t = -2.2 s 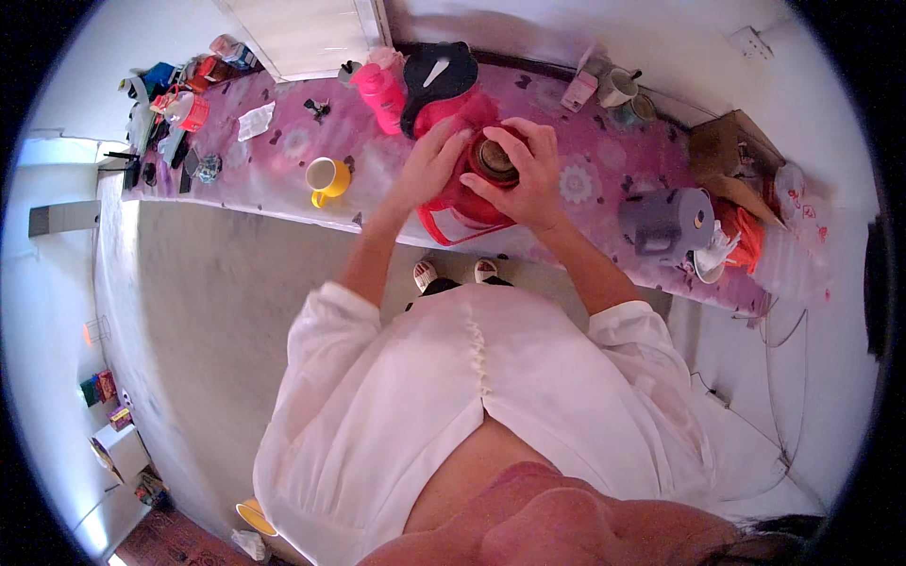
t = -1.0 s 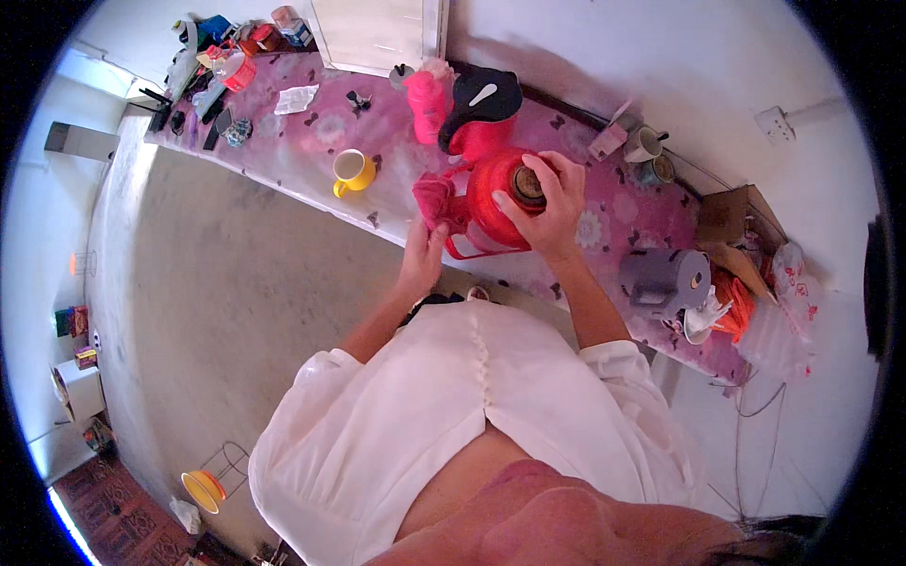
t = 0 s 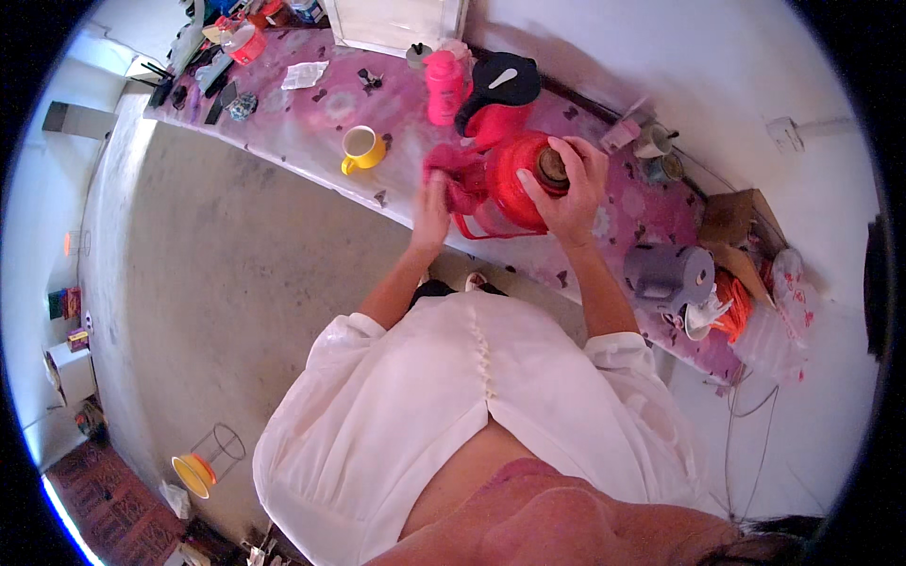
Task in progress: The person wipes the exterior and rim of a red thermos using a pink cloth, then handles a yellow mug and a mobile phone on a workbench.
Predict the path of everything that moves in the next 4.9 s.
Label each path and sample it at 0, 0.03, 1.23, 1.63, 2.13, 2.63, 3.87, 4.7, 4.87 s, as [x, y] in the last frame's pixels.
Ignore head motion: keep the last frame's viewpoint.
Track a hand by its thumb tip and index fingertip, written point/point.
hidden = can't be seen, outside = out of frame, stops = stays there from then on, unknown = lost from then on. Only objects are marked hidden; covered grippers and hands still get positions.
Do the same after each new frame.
red thermos with cork stopper: [521, 181] [521, 182] [525, 180] [527, 181] [519, 178] [520, 187] [516, 187] [283, 258] [281, 253]
pink cloth: [454, 175] [443, 174] [394, 169] [459, 168] [457, 179] [464, 181] [458, 193] [232, 292] [229, 286]
left hand: [433, 177]/[441, 165] [421, 175]/[430, 164] [374, 168]/[391, 153] [456, 177]/[463, 168] [433, 184]/[453, 171] [478, 201]/[462, 179] [470, 207]/[470, 184] [244, 289]/[240, 281] [244, 285]/[239, 275]
right hand: [523, 171]/[551, 141] [522, 172]/[552, 141] [611, 203]/[619, 185] [561, 164]/[567, 136] [553, 154]/[545, 138] [552, 153]/[545, 138] [547, 156]/[540, 141] [354, 171]/[355, 170] [358, 167]/[355, 169]

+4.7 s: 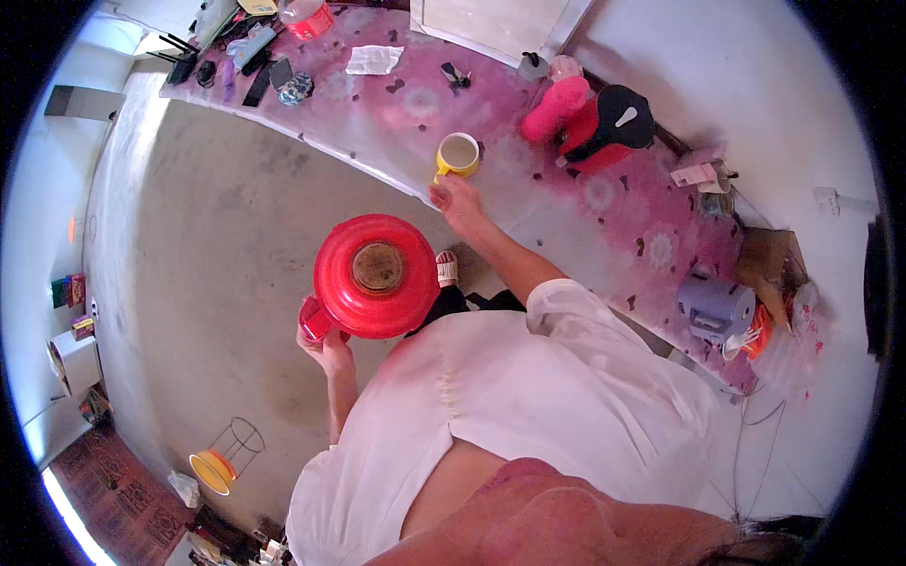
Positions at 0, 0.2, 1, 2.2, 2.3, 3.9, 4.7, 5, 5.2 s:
red thermos with cork stopper: [375, 276] [372, 269] [458, 116] [436, 89] [405, 85] [333, 80] stops
pink cloth: [310, 314] [306, 307] [389, 166] [379, 121] [357, 118] [346, 124] [344, 121] [334, 103] [349, 121]
yellow mug: [457, 156] [460, 155] [646, 258] hidden hidden [582, 203] stops
left hand: [328, 312]/[318, 300] [327, 307]/[317, 293] [407, 151]/[401, 141] [391, 125]/[384, 109] [372, 121]/[369, 107] [324, 117]/[345, 110] [325, 108]/[349, 107] [321, 96]/[346, 94] [330, 108]/[354, 107]
right hand: [443, 176]/[440, 173] [446, 171]/[441, 172] [633, 267]/[624, 268] [441, 53]/[437, 13] [390, 50]/[389, 18] [350, 59]/[348, 39] [358, 59]/[355, 41] stops

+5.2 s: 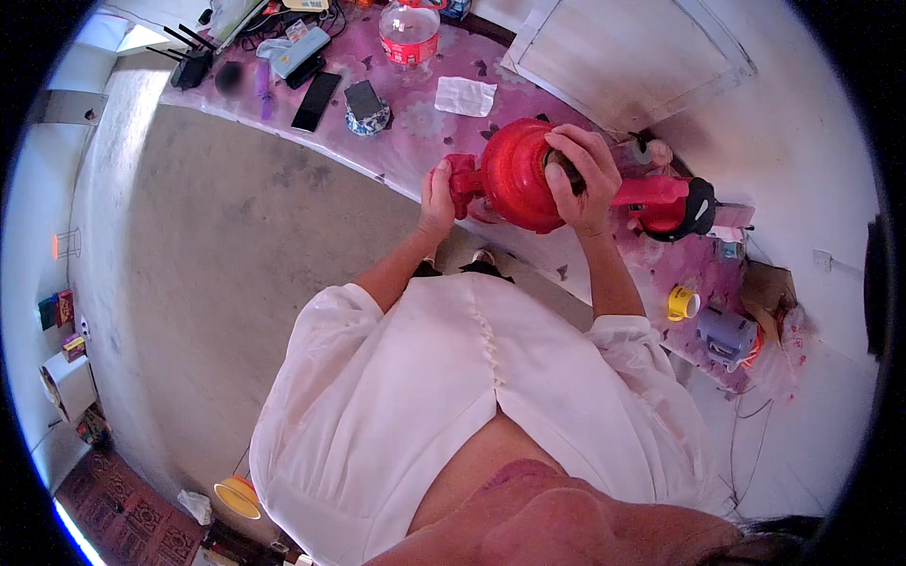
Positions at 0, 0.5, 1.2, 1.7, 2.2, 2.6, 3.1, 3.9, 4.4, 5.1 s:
red thermos with cork stopper: [522, 175] [524, 175] [522, 174] [524, 173] [526, 172] [525, 173] [523, 171] [525, 172] [523, 173] [512, 152]
pink cloth: [460, 181] [462, 171] [460, 181] [463, 173] [463, 175] [457, 184] [458, 179] [464, 177] [461, 174] [454, 128]
left hand: [439, 163]/[461, 163] [454, 157]/[479, 160] [451, 159]/[476, 165] [452, 154]/[478, 162] [455, 153]/[475, 159] [451, 157]/[469, 166] [445, 157]/[467, 163] [450, 152]/[478, 155] [454, 150]/[478, 156] [454, 135]/[462, 124]
right hand: [552, 161]/[552, 137] [552, 161]/[553, 137] [556, 161]/[556, 137] [557, 162]/[555, 137] [559, 163]/[557, 138] [559, 161]/[556, 136] [559, 162]/[556, 135] [562, 163]/[560, 138] [565, 162]/[561, 138] [553, 123]/[556, 106]

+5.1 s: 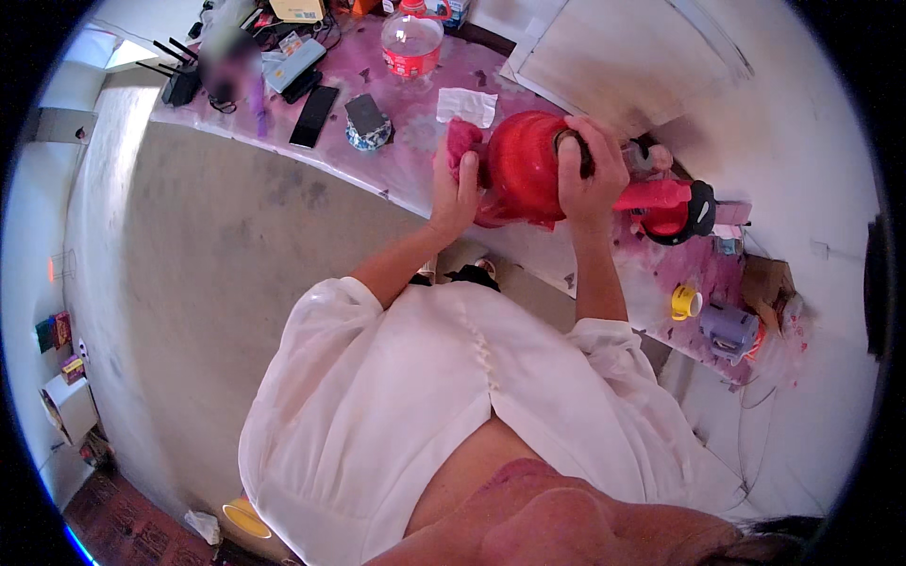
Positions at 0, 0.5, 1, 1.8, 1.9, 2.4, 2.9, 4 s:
pink cloth: [463, 143] [457, 146] [470, 179] [463, 180] [464, 176] [453, 166] [500, 130] [504, 152]
left hand: [465, 150]/[470, 138] [438, 155]/[459, 140] [476, 199]/[484, 183] [475, 190]/[480, 177] [478, 192]/[482, 175] [462, 184]/[475, 169] [497, 174]/[495, 147] [533, 196]/[521, 152]
right hand: [569, 139]/[571, 121] [563, 149]/[568, 130] [559, 145]/[565, 128] [557, 145]/[565, 127] [556, 144]/[564, 124] [549, 143]/[560, 122] [560, 142]/[562, 124] [569, 142]/[567, 123]

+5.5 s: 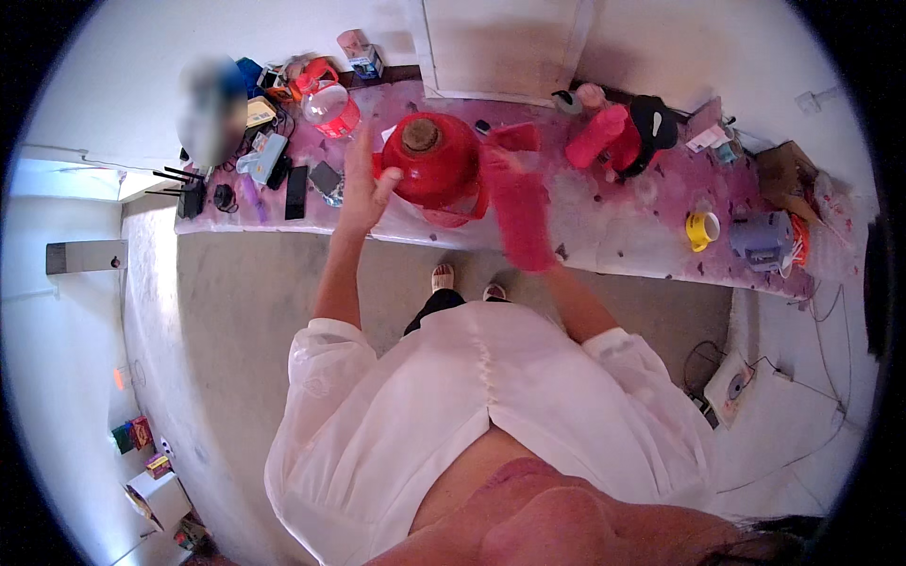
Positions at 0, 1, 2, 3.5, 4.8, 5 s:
red thermos with cork stopper: [432, 163] [438, 156] [467, 170] [462, 169] [451, 168] [455, 166]
pink cloth: [518, 191] [472, 184] [523, 186] [510, 195] [496, 197] [498, 199]
left hand: [400, 168]/[366, 127] [443, 192]/[404, 130] [304, 204]/[280, 195] [318, 206]/[303, 202] [315, 210]/[306, 200] [302, 199]/[289, 189]
right hand: [499, 179]/[491, 154] [485, 147]/[485, 120] [528, 122]/[518, 116] [518, 155]/[530, 134] [512, 148]/[516, 133] [516, 152]/[521, 136]

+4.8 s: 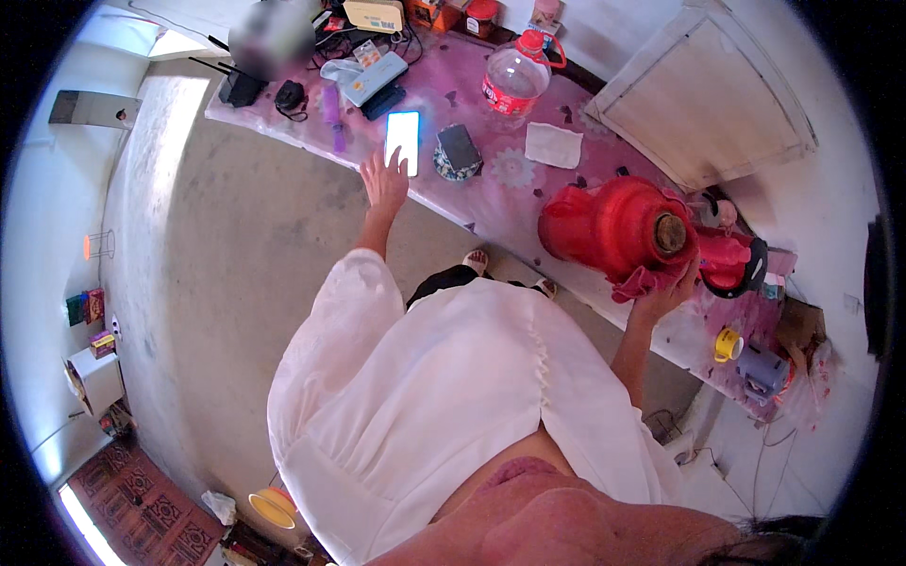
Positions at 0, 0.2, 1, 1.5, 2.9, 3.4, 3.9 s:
left hand: [403, 162]/[396, 146] [393, 143]/[382, 125] [401, 190]/[395, 172] [408, 196]/[402, 174] [409, 193]/[404, 172] [416, 172]/[407, 157] [400, 180]/[390, 163]

